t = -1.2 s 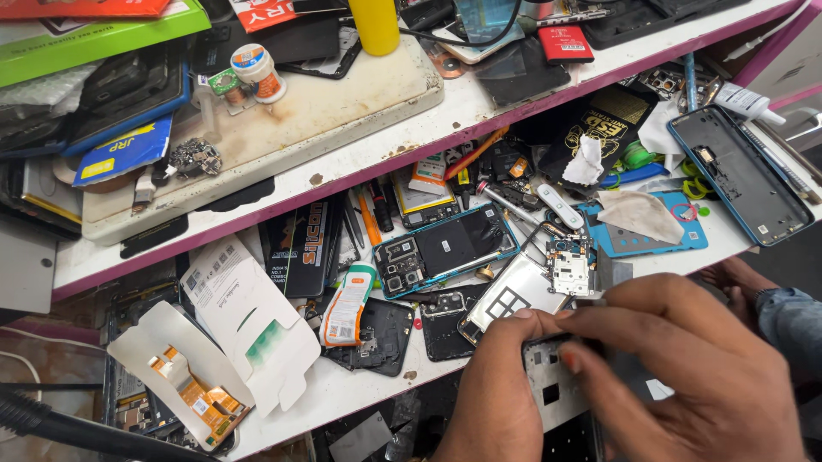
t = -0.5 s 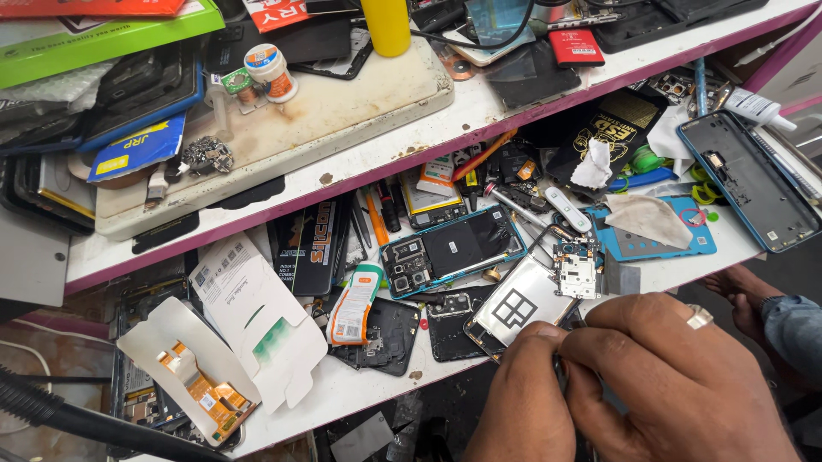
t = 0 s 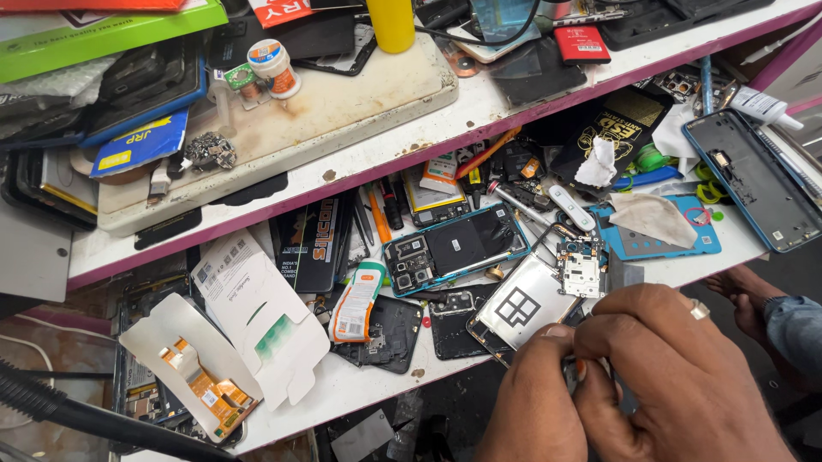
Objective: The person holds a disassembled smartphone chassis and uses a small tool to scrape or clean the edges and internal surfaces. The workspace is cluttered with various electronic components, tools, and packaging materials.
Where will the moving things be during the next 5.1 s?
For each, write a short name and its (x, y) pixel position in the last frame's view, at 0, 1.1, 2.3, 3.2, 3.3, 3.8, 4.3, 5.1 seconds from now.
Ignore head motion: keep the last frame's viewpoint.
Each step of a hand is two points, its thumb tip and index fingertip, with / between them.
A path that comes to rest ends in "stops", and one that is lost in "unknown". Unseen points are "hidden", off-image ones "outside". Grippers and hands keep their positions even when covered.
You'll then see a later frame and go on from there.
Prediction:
gray smartphone chassis with black rim: (573, 381) (559, 374) (562, 371) (567, 379) (561, 376) (559, 393) (573, 402) (566, 386)
thin metal scraping tool: hidden (541, 383) hidden hidden hidden hidden (605, 330) (621, 325)
left hand: (561, 343)/(578, 338) (508, 310)/(565, 310) (515, 322)/(572, 318) (510, 332)/(578, 325) (512, 333)/(581, 329) (523, 335)/(582, 327) (528, 350)/(593, 333) (511, 321)/(583, 318)
right hand: (588, 372)/(588, 348) (554, 413)/(554, 367) (551, 424)/(557, 393) (541, 407)/(565, 390) (540, 418)/(558, 402) (572, 396)/(583, 385) (593, 347)/(611, 336) (611, 346)/(628, 324)

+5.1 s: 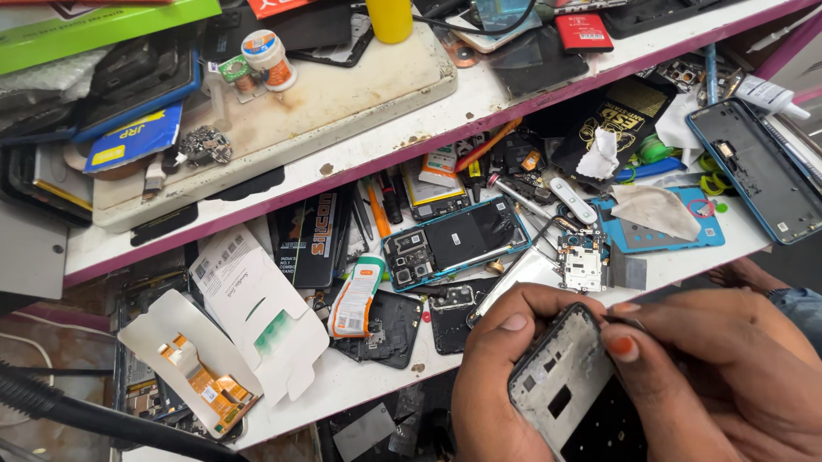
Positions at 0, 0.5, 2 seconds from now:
thin metal scraping tool: (622, 321) (607, 315) (610, 373)
left hand: (510, 318)/(582, 314) (513, 319)/(584, 313) (536, 326)/(592, 325)
right hand: (611, 342)/(628, 320) (602, 342)/(612, 313) (576, 361)/(591, 348)

